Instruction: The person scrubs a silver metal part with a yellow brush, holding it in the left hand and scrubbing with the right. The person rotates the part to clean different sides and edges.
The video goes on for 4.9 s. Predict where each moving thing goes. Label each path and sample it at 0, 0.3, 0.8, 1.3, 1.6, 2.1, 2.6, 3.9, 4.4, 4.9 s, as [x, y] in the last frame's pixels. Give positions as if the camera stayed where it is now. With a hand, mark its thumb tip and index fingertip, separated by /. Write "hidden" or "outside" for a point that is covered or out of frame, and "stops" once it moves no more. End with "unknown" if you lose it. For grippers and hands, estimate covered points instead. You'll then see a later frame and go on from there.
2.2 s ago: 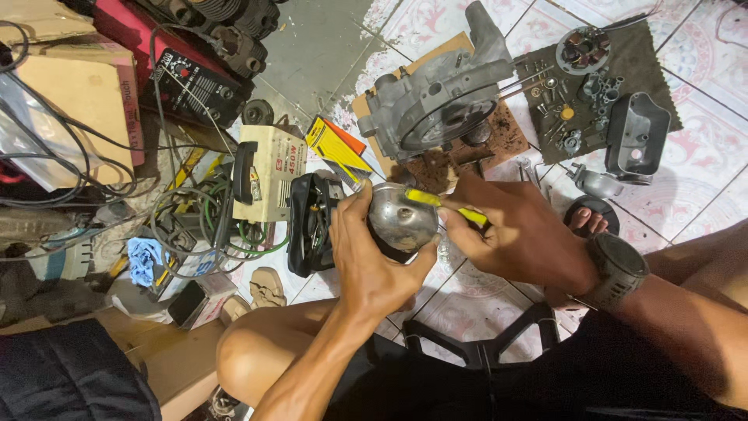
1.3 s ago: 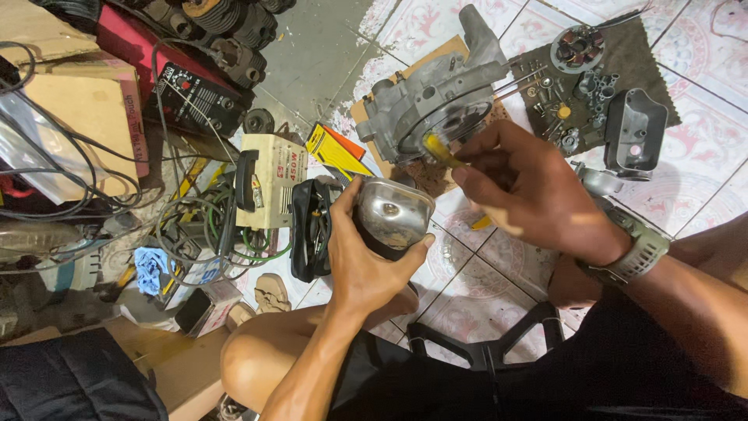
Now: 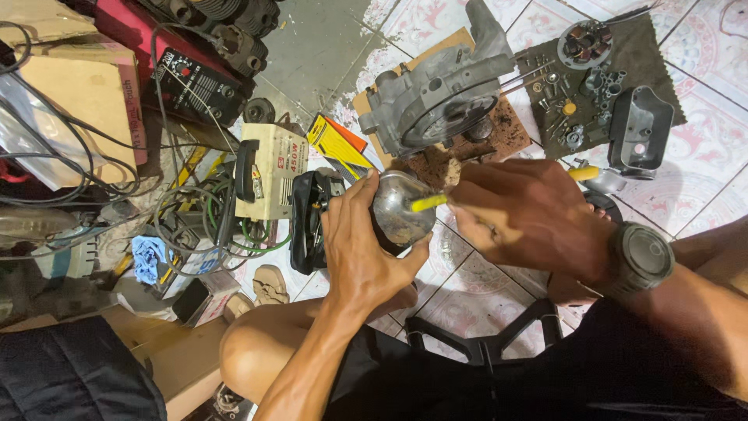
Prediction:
yellow brush: [438, 201] [437, 207] [444, 180] [439, 202] [438, 201] [438, 209] [436, 188] [439, 198] [439, 204] [445, 200]
right hand: [458, 202]/[463, 212] [470, 212]/[456, 208] [482, 198]/[467, 197] [471, 202]/[472, 211] [477, 207]/[468, 210] [464, 199]/[472, 215] [482, 205]/[452, 195] [469, 202]/[459, 206] [489, 218]/[459, 209] [465, 202]/[460, 202]

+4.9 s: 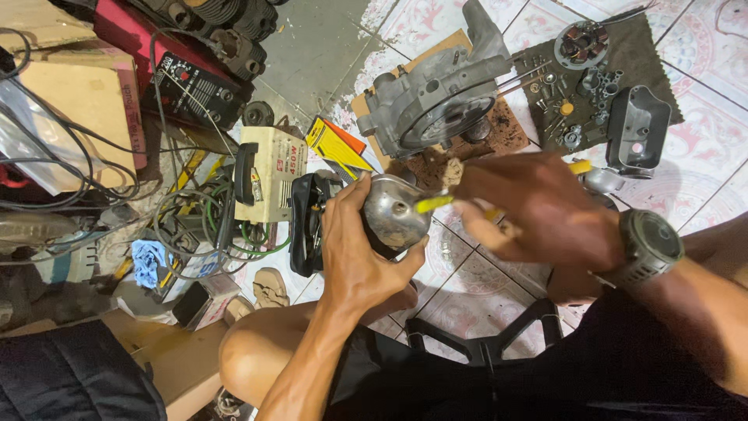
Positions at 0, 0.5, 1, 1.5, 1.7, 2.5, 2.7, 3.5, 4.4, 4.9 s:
yellow brush: [443, 201] [448, 204] [448, 205] [446, 210] [440, 219] [445, 210] [448, 198] [436, 218] [438, 214] [442, 205]

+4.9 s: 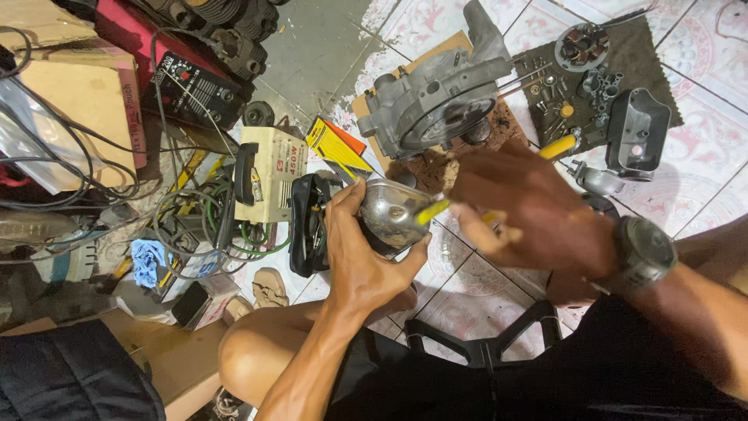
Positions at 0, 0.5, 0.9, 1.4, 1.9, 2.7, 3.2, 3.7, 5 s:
yellow brush: [441, 207] [444, 199] [440, 200] [436, 200] [435, 205] [439, 204] [444, 192] [440, 200] [434, 187]
left hand: [423, 238]/[360, 183] [420, 236]/[352, 187] [417, 231]/[345, 189] [414, 230]/[339, 187] [422, 230]/[354, 178] [369, 210]/[370, 224] [372, 214]/[372, 229] [369, 211]/[369, 228] [378, 209]/[388, 217]
right hand: [457, 205]/[462, 208] [461, 202]/[459, 202] [455, 200]/[455, 204] [457, 200]/[455, 202] [454, 201]/[450, 204] [457, 199]/[455, 203] [463, 196]/[458, 195] [464, 201]/[458, 204] [459, 191]/[445, 189]

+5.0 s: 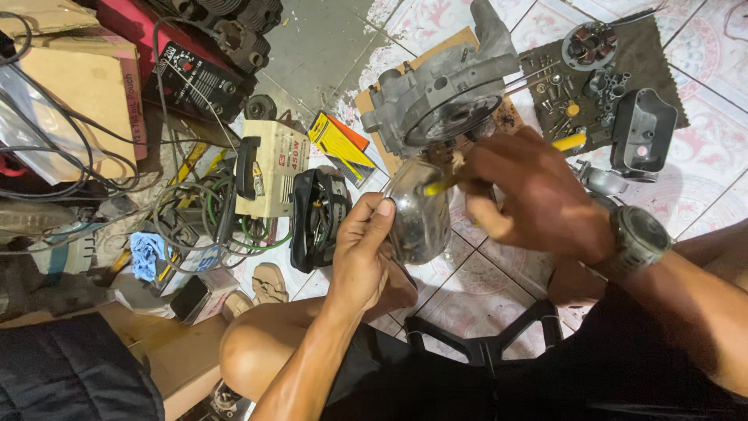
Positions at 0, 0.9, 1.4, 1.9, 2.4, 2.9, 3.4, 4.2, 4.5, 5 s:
silver metal cover: [418, 213] [412, 224] [412, 231] [415, 233] [409, 229] [410, 230] [406, 216] [419, 210] [416, 209] [429, 217]
yellow brush: [444, 185] [441, 197] [433, 225] [436, 220] [431, 227] [433, 225] [443, 206] [451, 194] [451, 194] [447, 208]
left hand: [386, 207]/[397, 214] [396, 210]/[407, 221] [399, 209]/[385, 242] [400, 208]/[395, 241] [397, 208]/[396, 235] [392, 203]/[397, 225] [395, 210]/[400, 227] [408, 222]/[407, 194] [405, 219]/[408, 191] [414, 224]/[419, 189]
right hand: [469, 190]/[456, 187] [470, 212]/[453, 205] [463, 234]/[457, 228] [469, 232]/[458, 224] [459, 230]/[462, 240] [467, 223]/[465, 236] [473, 217]/[467, 219] [480, 224]/[454, 195] [483, 223]/[461, 195] [482, 207]/[469, 205]

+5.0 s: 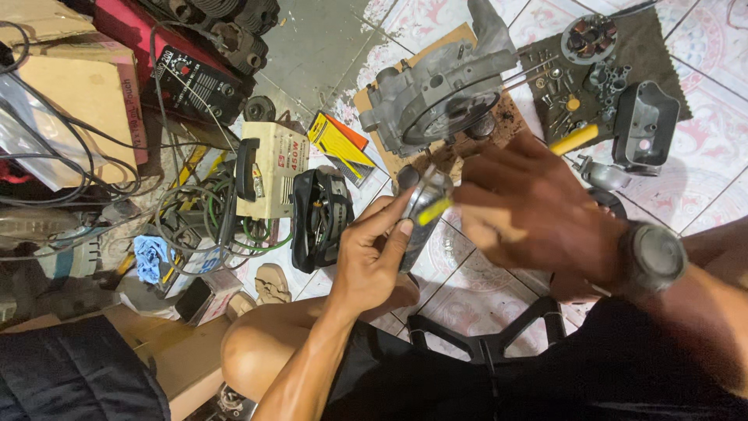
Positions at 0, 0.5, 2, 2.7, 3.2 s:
silver metal cover: [423, 216] [427, 242] [430, 252] stops
yellow brush: [442, 207] [447, 186] [450, 192] stops
left hand: [408, 224]/[413, 189] [406, 230]/[412, 198] [410, 231]/[419, 203] stops
right hand: [477, 205]/[463, 204] [475, 189]/[469, 190] [467, 190]/[465, 192] [471, 199]/[468, 198] [470, 196]/[470, 200]

